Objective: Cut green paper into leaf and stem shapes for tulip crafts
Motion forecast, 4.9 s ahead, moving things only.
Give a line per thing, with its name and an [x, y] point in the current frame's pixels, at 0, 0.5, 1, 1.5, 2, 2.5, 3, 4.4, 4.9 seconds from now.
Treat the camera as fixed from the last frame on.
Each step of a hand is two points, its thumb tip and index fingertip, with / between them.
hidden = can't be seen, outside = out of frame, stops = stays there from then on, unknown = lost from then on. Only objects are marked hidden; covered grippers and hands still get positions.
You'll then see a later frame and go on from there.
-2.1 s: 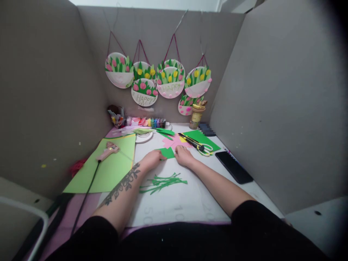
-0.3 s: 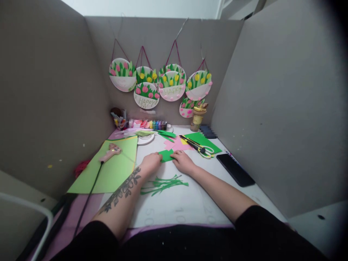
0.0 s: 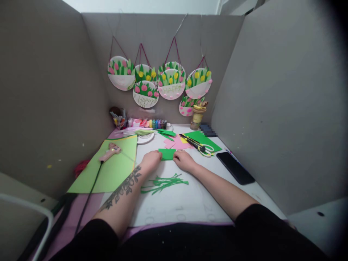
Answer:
left hand: [159, 159]/[160, 161] [162, 157]/[161, 159] [163, 158]/[166, 156] [170, 161]/[169, 162] [164, 161]/[162, 163] [154, 160]/[155, 162] [159, 160]/[159, 162] [166, 159]/[166, 161] [162, 157]/[163, 161]
right hand: [175, 158]/[174, 159] [175, 156]/[174, 158] [175, 156]/[175, 156] [177, 157]/[173, 157] [178, 162]/[177, 163] [182, 159]/[180, 161] [179, 158]/[177, 159] [172, 159]/[171, 160] [176, 155]/[175, 157]

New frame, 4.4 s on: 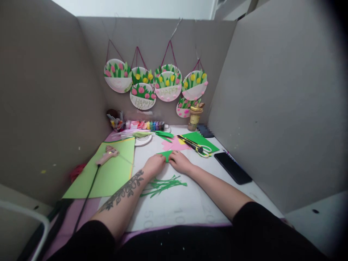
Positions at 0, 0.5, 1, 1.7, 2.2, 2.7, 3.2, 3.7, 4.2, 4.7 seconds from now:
left hand: [164, 161]/[164, 163] [160, 159]/[161, 163] [158, 160]/[158, 162] [164, 162]/[165, 163] [159, 163]/[158, 164] [157, 164]/[156, 167] [163, 163]/[162, 166] [156, 163]/[156, 166] [157, 163]/[157, 166] [156, 161]/[156, 163]
right hand: [170, 161]/[169, 161] [174, 156]/[173, 158] [175, 156]/[174, 157] [174, 157]/[169, 157] [176, 160]/[175, 162] [163, 165]/[160, 163] [175, 159]/[175, 161] [177, 161]/[175, 162] [166, 163]/[165, 163] [185, 151]/[182, 148]

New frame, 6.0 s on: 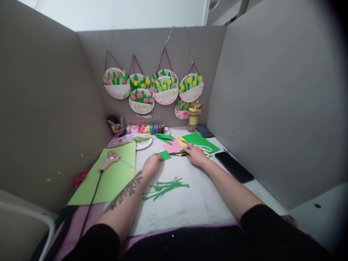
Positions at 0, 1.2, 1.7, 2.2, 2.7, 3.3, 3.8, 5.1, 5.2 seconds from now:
black and yellow utility knife: [181, 154] [182, 156] [179, 157] [180, 156] [178, 157] [177, 159] [176, 160] stops
left hand: [160, 160]/[163, 161] [167, 158]/[164, 161] [166, 160]/[166, 160] [161, 162]/[164, 162] [165, 163]/[166, 165] [166, 162]/[164, 165] [166, 162]/[165, 165] [161, 165]/[163, 167] [161, 165]/[163, 167]
right hand: [187, 155]/[182, 150] [190, 156]/[184, 154] [187, 158]/[181, 155] [187, 156]/[180, 153] [186, 157]/[179, 153] [185, 159]/[179, 156] [184, 161]/[178, 158] stops

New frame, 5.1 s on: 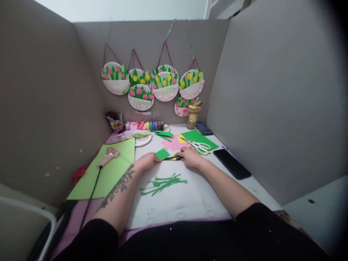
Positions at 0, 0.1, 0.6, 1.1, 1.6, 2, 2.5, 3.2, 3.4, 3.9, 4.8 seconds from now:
black and yellow utility knife: [174, 158] [174, 158] [173, 162] [179, 152] [172, 160] [171, 160] [172, 161] [169, 163] [166, 165] [180, 146] [177, 147]
left hand: [160, 162]/[162, 163] [160, 161]/[162, 163] [157, 162]/[162, 162] [154, 162]/[159, 158] [154, 162]/[159, 161] [156, 162]/[164, 160] [156, 162]/[164, 160] [155, 162]/[164, 161] [155, 163]/[164, 161] [161, 160]/[159, 159] [161, 152]/[161, 157]
right hand: [182, 159]/[176, 156] [181, 159]/[176, 156] [182, 161]/[176, 159] [186, 153]/[181, 150] [180, 160]/[173, 156] [179, 160]/[173, 157] [180, 161]/[175, 159] [177, 163]/[172, 160] [175, 164]/[169, 162] [185, 150]/[183, 144] [176, 149]/[180, 153]

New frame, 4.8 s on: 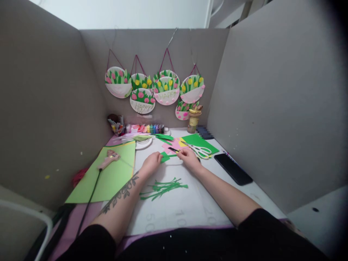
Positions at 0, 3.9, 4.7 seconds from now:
black and yellow utility knife: [177, 151] [185, 155] [185, 155]
white scissors: [200, 151] [170, 161] [171, 161]
narrow folded green paper strip: [171, 156] [148, 148] [149, 147]
left hand: [161, 156]/[161, 160] [158, 150]/[154, 149] [158, 150]/[154, 149]
right hand: [177, 153]/[180, 157] [173, 173]/[173, 168] [172, 170]/[174, 169]

